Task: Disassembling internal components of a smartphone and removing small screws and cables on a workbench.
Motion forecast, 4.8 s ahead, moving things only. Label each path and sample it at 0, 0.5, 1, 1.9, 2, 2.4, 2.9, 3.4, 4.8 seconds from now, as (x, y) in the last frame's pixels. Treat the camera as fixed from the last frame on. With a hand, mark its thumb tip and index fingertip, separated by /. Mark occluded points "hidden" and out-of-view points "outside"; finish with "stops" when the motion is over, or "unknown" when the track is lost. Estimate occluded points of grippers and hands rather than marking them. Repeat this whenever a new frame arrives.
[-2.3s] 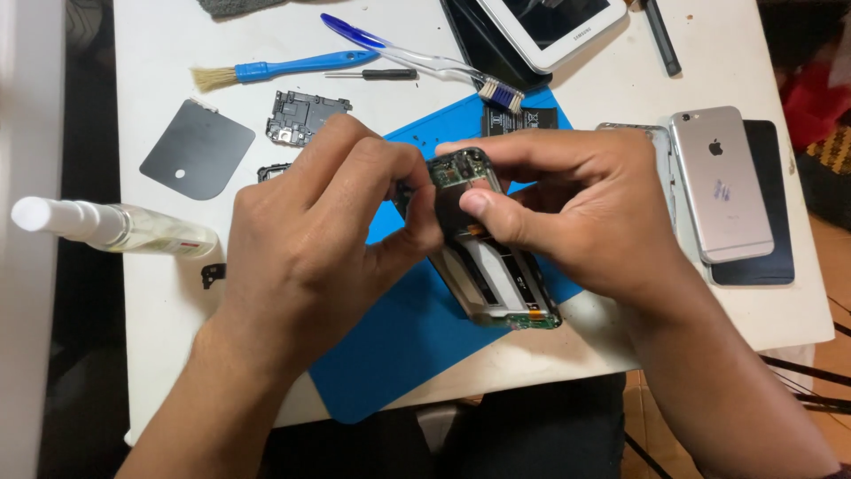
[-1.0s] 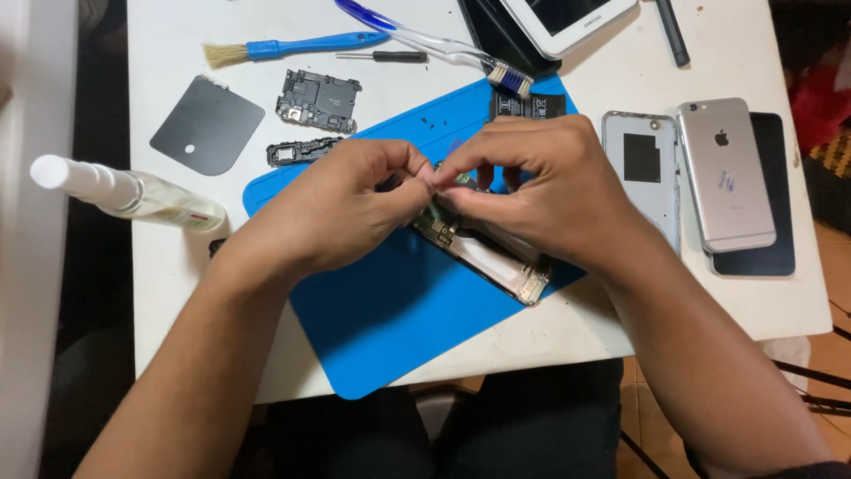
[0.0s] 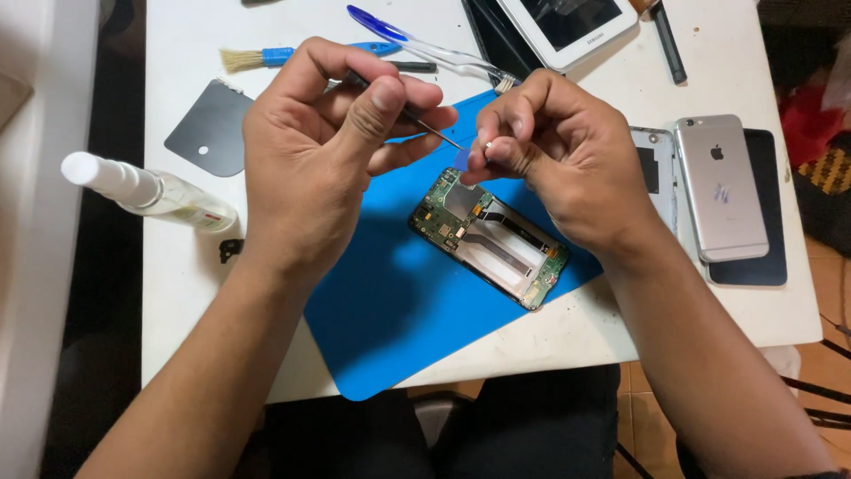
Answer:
small black precision screwdriver: (403, 113) (425, 125) (392, 113) (400, 117) (399, 115) (396, 117) (397, 118) (387, 123) (425, 152)
left hand: (395, 86)/(390, 84) (428, 104)/(415, 105) (443, 119)/(419, 117) (422, 97)/(410, 102) (422, 97)/(406, 99) (403, 99)/(392, 100) (407, 96)/(386, 105) (442, 127)/(402, 134) (469, 164)/(425, 159)
right hand: (485, 145)/(518, 144) (474, 149)/(506, 152) (456, 154)/(469, 163) (455, 158)/(489, 157) (458, 156)/(495, 152) (463, 147)/(505, 150) (469, 139)/(512, 147) (451, 161)/(476, 163) (467, 197)/(479, 196)

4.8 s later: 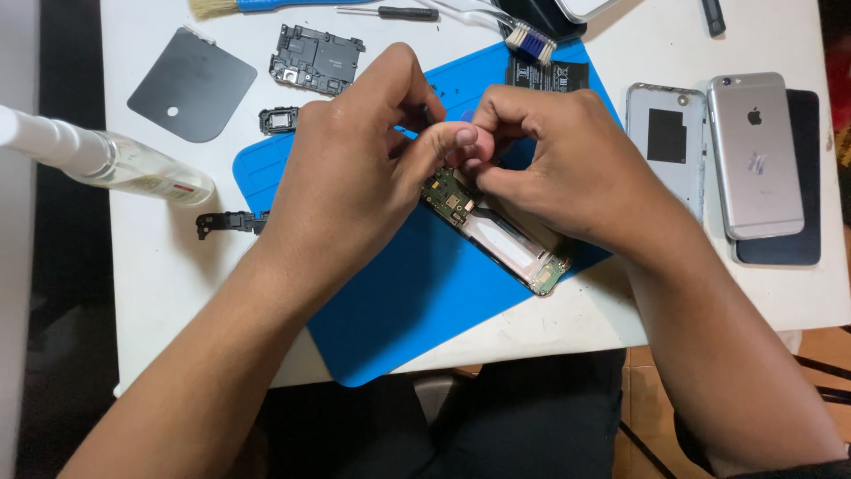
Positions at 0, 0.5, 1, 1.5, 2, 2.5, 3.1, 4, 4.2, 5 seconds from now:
small black precision screwdriver: (425, 113) (423, 108) (421, 107) (421, 106) (420, 105) (419, 104) (415, 101) (412, 97) (403, 89) (394, 90)
left hand: (476, 127)/(426, 121) (466, 121)/(419, 121) (465, 120)/(424, 121) (465, 119)/(424, 118) (462, 117)/(421, 121) (465, 115)/(423, 120) (455, 112)/(421, 110) (455, 105)/(419, 108) (449, 98)/(419, 98) (425, 99)/(417, 104)
right hand: (471, 167)/(485, 164) (467, 171)/(487, 161) (471, 172)/(482, 157) (470, 172)/(485, 157) (466, 171)/(480, 154) (463, 175)/(481, 154) (465, 177)/(485, 154) (462, 173)/(483, 155) (461, 174)/(482, 148) (464, 158)/(464, 152)

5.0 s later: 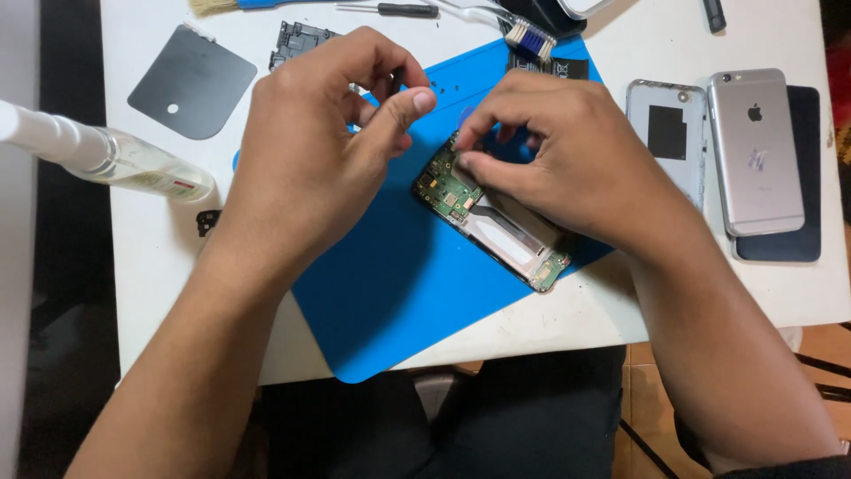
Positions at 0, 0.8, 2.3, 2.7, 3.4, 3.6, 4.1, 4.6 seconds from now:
small black precision screwdriver: (395, 87) (369, 145) (411, 137) (436, 154) (435, 141) (434, 137) (433, 125) (475, 118)
left hand: (426, 96)/(418, 101) (379, 149)/(399, 153) (424, 145)/(428, 133) (437, 159)/(423, 155) (446, 123)/(443, 130) (442, 130)/(446, 144) (456, 126)/(464, 135) (447, 116)/(482, 118)
right hand: (465, 155)/(465, 150) (460, 135)/(460, 139) (469, 119)/(460, 119) (471, 125)/(462, 129) (452, 148)/(467, 139) (450, 144)/(464, 144) (469, 130)/(480, 131) (488, 118)/(490, 125)

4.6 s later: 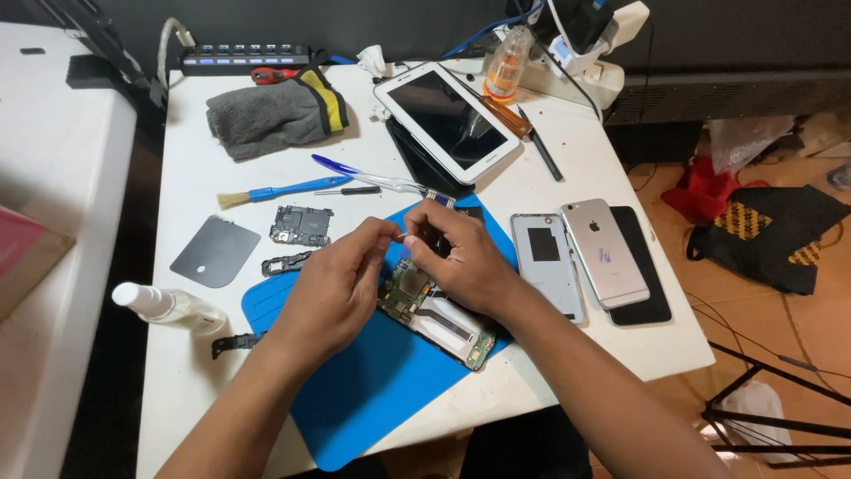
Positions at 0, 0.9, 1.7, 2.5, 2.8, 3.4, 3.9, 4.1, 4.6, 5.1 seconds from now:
small black precision screwdriver: (398, 238) hidden hidden hidden hidden hidden hidden hidden (384, 259) (377, 248)
left hand: (378, 239)/(403, 237) (372, 247)/(399, 238) (375, 246)/(396, 241) (381, 255)/(389, 250) (377, 257)/(389, 257) (374, 263)/(388, 261) (374, 267)/(387, 267) (373, 267)/(387, 267) (379, 259)/(385, 258) (392, 266)/(387, 246)
right hand: (406, 237)/(408, 241) (407, 240)/(405, 244) (401, 254)/(400, 258) (403, 256)/(408, 253) (407, 262)/(406, 262) (415, 260)/(399, 268) (412, 263)/(400, 268) (412, 269)/(403, 268) (405, 274)/(402, 267) (416, 255)/(409, 257)

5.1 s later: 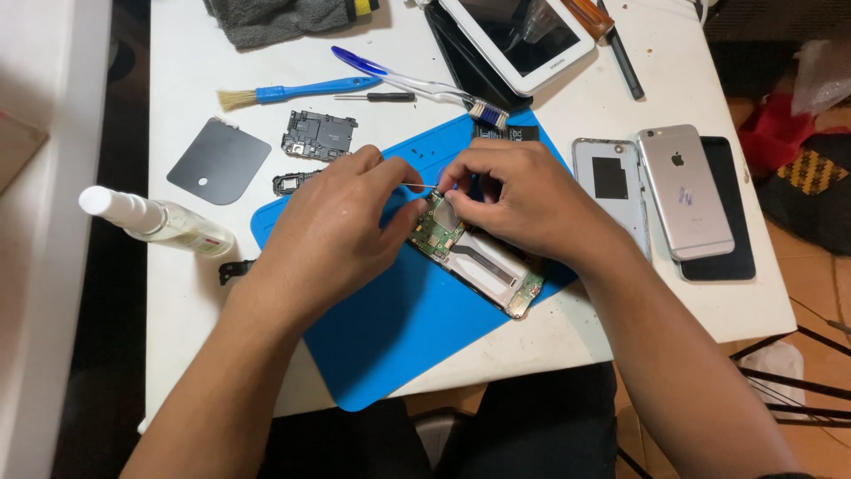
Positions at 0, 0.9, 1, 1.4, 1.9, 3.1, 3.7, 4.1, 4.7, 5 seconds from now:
small black precision screwdriver: (406, 185) (407, 176) (408, 175) (390, 177) (394, 182) (382, 179) (387, 184) (404, 154) (389, 187) (391, 188)
left hand: (423, 207)/(417, 183) (438, 176)/(442, 194) (439, 175)/(444, 192) (439, 169)/(444, 183) (434, 177)/(446, 185) (436, 171)/(436, 185) (434, 181)/(432, 199) (431, 161)/(446, 169) (432, 183)/(451, 173) (431, 185)/(449, 176)
right hand: (451, 196)/(442, 197) (446, 186)/(450, 182) (445, 185)/(452, 179) (443, 178)/(453, 176) (437, 180)/(442, 172) (441, 178)/(447, 172) (442, 194)/(445, 192) (455, 186)/(458, 188) (458, 176)/(461, 175) (456, 181)/(458, 178)

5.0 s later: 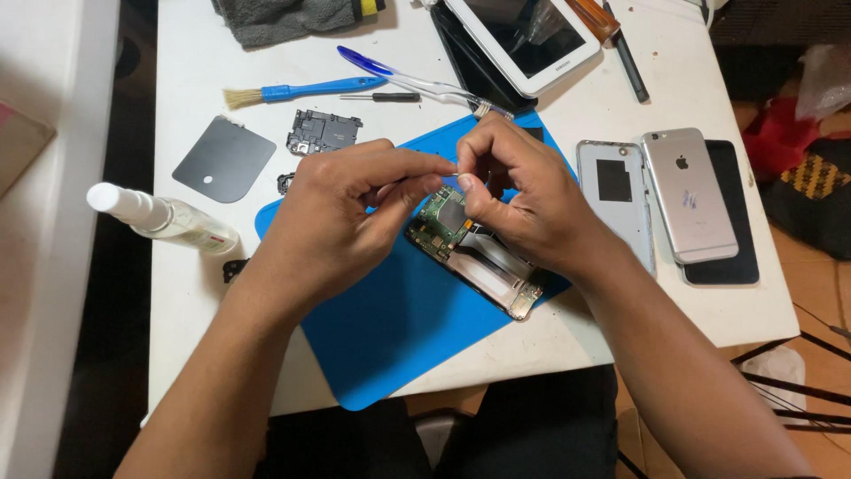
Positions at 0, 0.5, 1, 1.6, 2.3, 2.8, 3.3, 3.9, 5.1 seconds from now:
small black precision screwdriver: (395, 188) (377, 198) (394, 183) (391, 186) (385, 185) (364, 175) (383, 164) hidden hidden
left hand: (436, 186)/(454, 177) (426, 193)/(454, 182) (438, 183)/(447, 189) (439, 186)/(451, 194) (442, 182)/(442, 193) (422, 172)/(426, 183) (391, 170)/(406, 171) (394, 187)/(408, 192) (378, 213)/(381, 226)
right hand: (461, 182)/(463, 179) (457, 188)/(456, 190) (455, 183)/(458, 187) (452, 187)/(452, 189) (450, 189)/(454, 187) (466, 175)/(461, 176) (512, 196)/(501, 187) (497, 193)/(498, 190) (440, 215)/(427, 209)

